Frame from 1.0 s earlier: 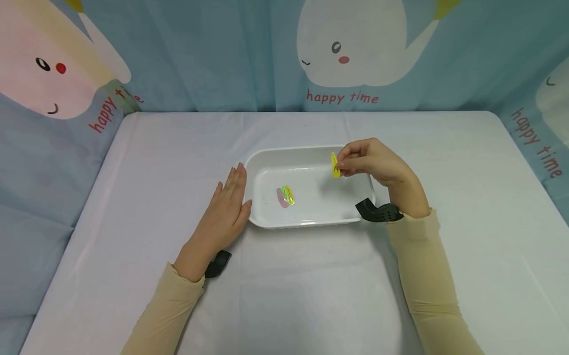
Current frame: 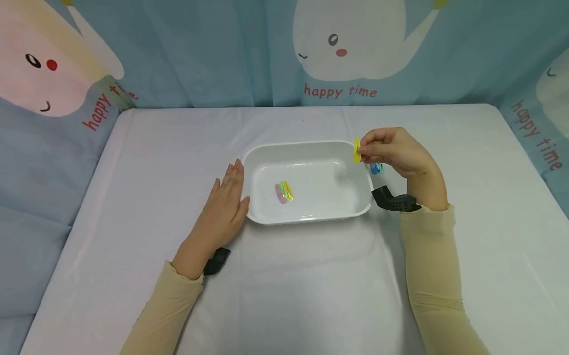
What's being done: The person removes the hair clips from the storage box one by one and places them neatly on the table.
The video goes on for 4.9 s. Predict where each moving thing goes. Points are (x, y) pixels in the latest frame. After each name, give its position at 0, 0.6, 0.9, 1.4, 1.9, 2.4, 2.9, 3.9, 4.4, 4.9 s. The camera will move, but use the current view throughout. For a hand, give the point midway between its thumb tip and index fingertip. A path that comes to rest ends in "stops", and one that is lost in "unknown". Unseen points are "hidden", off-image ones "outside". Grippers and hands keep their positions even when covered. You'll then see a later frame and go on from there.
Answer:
yellow hair clip: (357, 150) (370, 146) (376, 145) (381, 144) (388, 144) (390, 150) (390, 155) (385, 164) stops
right hand: (356, 148) (369, 144) (375, 143) (380, 142) (386, 142) (390, 148) (389, 153) (382, 162) (384, 161) (388, 158)

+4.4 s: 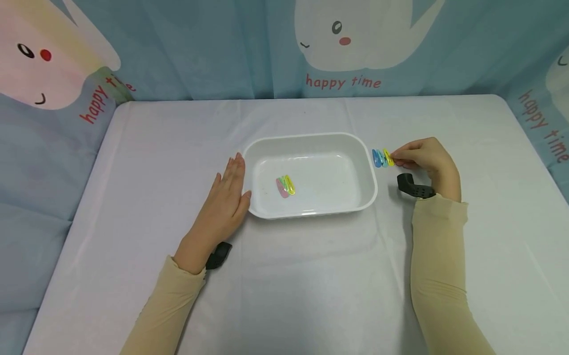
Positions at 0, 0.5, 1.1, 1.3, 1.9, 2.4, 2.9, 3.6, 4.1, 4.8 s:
right hand: (388, 155) (392, 152) (393, 145) (393, 146) (393, 144) (388, 137) (359, 140) (341, 150) (313, 157) (289, 170)

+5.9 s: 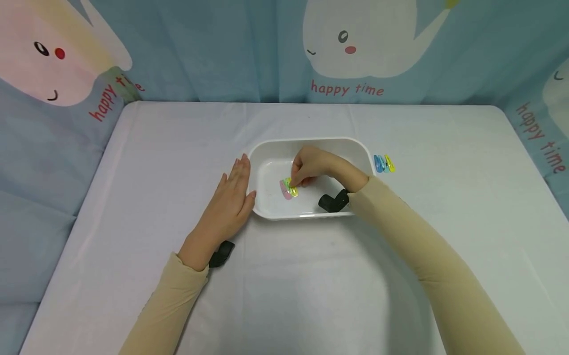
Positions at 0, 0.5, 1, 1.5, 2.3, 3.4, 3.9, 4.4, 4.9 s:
yellow hair clip: (293, 188) (296, 187) (298, 183) (299, 177) (312, 173) (333, 163) (345, 158) (357, 153) (365, 152)
right hand: (289, 184) (289, 185) (290, 182) (292, 176) (306, 170) (329, 161) (342, 155) (353, 151) (362, 148)

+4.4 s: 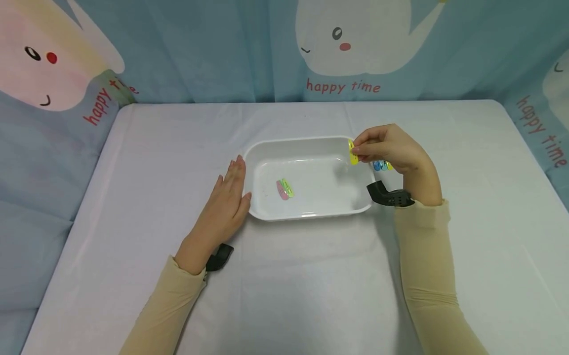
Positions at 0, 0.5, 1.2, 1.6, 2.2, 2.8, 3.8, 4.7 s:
yellow hair clip: (353, 152) (361, 150) (377, 145) (385, 144) (394, 145) (396, 149) (396, 159) (396, 159)
right hand: (348, 149) (357, 146) (374, 141) (383, 140) (393, 141) (395, 145) (392, 154) (393, 156)

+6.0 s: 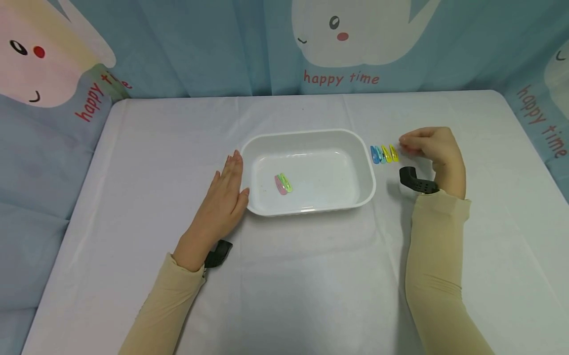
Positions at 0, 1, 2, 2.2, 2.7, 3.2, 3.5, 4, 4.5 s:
right hand: (398, 138) (386, 129) (354, 135) (351, 136) (339, 142) (330, 147) (322, 151) (297, 156) (283, 163)

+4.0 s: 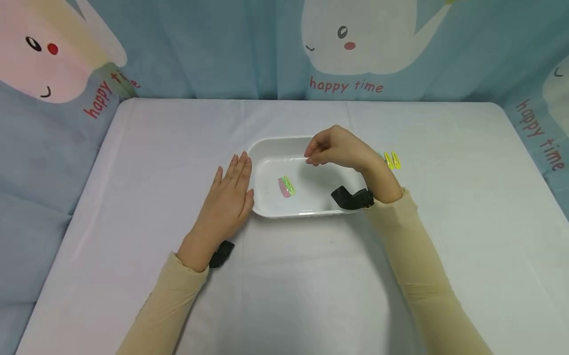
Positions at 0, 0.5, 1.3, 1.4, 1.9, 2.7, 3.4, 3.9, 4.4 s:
light green hair clip: (290, 185) (290, 185) (290, 185) (290, 185) (291, 186) (293, 186) (297, 185) (295, 182) (299, 173)
right hand: (303, 159) (289, 166) (288, 180) (287, 181) (285, 183) (286, 184) (290, 184) (289, 179) (292, 170)

